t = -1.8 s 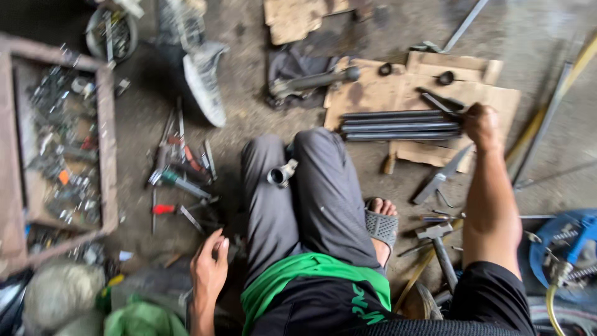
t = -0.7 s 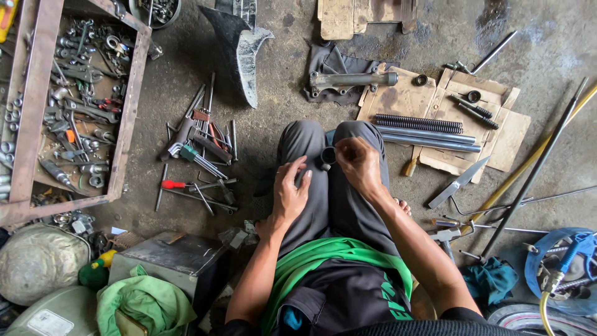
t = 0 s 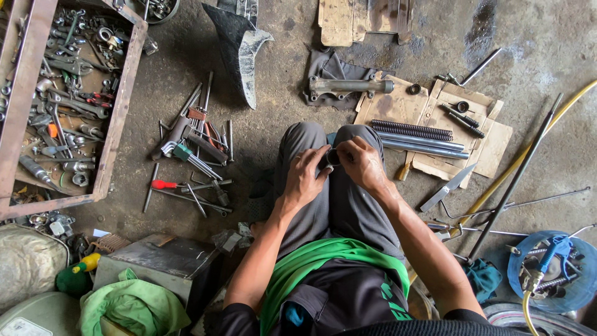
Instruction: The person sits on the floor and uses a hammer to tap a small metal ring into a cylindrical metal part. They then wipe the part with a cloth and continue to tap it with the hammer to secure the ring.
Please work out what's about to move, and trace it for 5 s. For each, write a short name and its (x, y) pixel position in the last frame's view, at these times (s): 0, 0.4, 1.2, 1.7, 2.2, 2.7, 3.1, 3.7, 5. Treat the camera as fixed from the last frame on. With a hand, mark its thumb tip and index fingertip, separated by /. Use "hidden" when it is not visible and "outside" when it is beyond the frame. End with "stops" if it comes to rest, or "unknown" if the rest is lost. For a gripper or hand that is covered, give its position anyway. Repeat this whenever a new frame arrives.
cylindrical metal fork tube: (332, 159) (335, 160) (335, 160) (332, 165) (336, 163) (338, 160) (338, 162) (348, 193) (348, 193)
left hand: (331, 170)/(331, 146) (336, 166)/(336, 148) (332, 165)/(335, 155) (333, 153)/(336, 147) (332, 159)/(337, 146) (339, 173)/(336, 147) (342, 171)/(335, 151) (310, 200)/(301, 172) unknown
right hand: (339, 153)/(338, 148) (339, 166)/(339, 153) (339, 170)/(337, 153) (338, 169)/(334, 159) (343, 172)/(340, 164) (340, 170)/(339, 154) (355, 176)/(369, 148) (366, 225)/(369, 209) (382, 237)/(393, 230)

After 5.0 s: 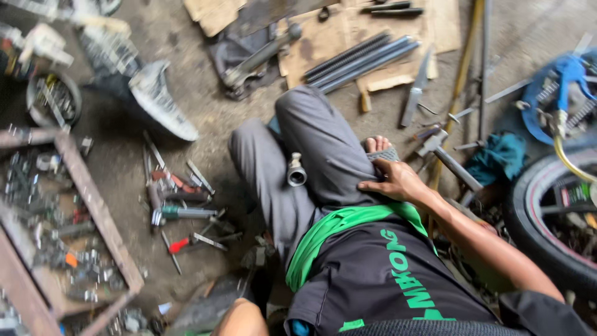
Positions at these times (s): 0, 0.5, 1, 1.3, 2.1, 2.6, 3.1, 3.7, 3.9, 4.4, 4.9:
small black seal ring: outside outside outside (356, 42) (302, 176) (321, 180) (340, 178) (352, 181) (345, 183) (338, 189) (353, 204)
teal cloth rag: (497, 159) (497, 159) (497, 159) (497, 159) (497, 159) (482, 157) (490, 159) (422, 176) (409, 182) (450, 179) (384, 178)
right hand: (360, 187)/(370, 170) (361, 188)/(367, 167) (381, 57)/(381, 51) (371, 26)/(391, 25) (319, 188)/(315, 175) (496, 155)/(510, 151) (529, 144)/(529, 143) (445, 165)/(425, 172) (404, 199)/(404, 200) (500, 189)/(490, 189) (382, 208)/(368, 204)

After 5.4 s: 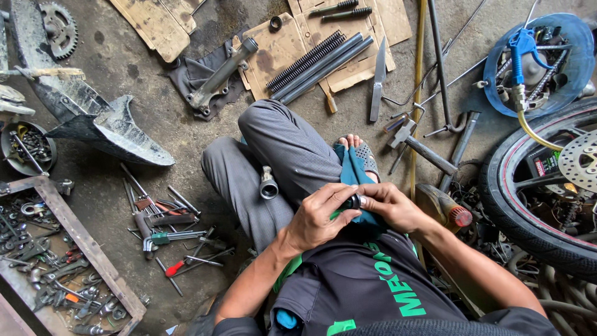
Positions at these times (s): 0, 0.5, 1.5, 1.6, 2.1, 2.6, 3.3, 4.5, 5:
small black seal ring: (354, 202) (361, 189) (360, 193) (361, 194) (345, 191) (346, 200) (352, 189) (337, 188) (323, 191)
teal cloth rag: (355, 177) (358, 177) (383, 192) (388, 208) (390, 186) (379, 177) (370, 219) (351, 179) (365, 182)
left hand: (359, 209)/(359, 184) (352, 202)/(351, 177) (366, 205)/(364, 178) (365, 203)/(368, 180) (349, 202)/(345, 172) (350, 210)/(350, 189) (352, 200)/(354, 181) (347, 200)/(338, 178) (332, 206)/(323, 178)
right hand: (353, 196)/(349, 207) (361, 204)/(361, 191) (365, 203)/(357, 200) (367, 198)/(358, 201) (390, 172)/(377, 154) (353, 209)/(345, 202) (356, 193)/(349, 190) (344, 192)/(340, 194) (366, 167)/(361, 162)

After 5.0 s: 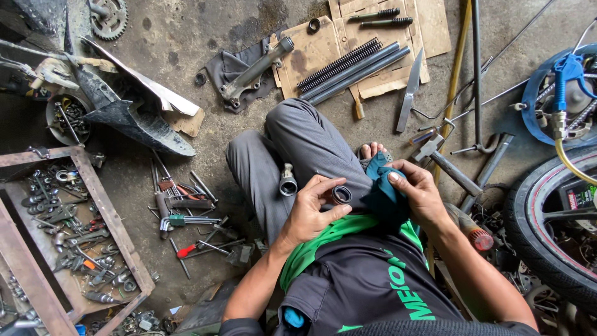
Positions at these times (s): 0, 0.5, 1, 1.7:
cylindrical metal fork tube: (288, 182) (288, 182) (289, 180) (270, 160)
small black seal ring: (341, 194) (339, 204) (290, 187) (270, 163)
teal cloth rag: (386, 189) (377, 182) (513, 107) (513, 107)
left hand: (349, 209)/(343, 181) (342, 216)/(338, 193) (294, 197)/(285, 179) (280, 169)/(266, 154)
right hand: (388, 175)/(383, 170) (377, 196)/(367, 189) unknown

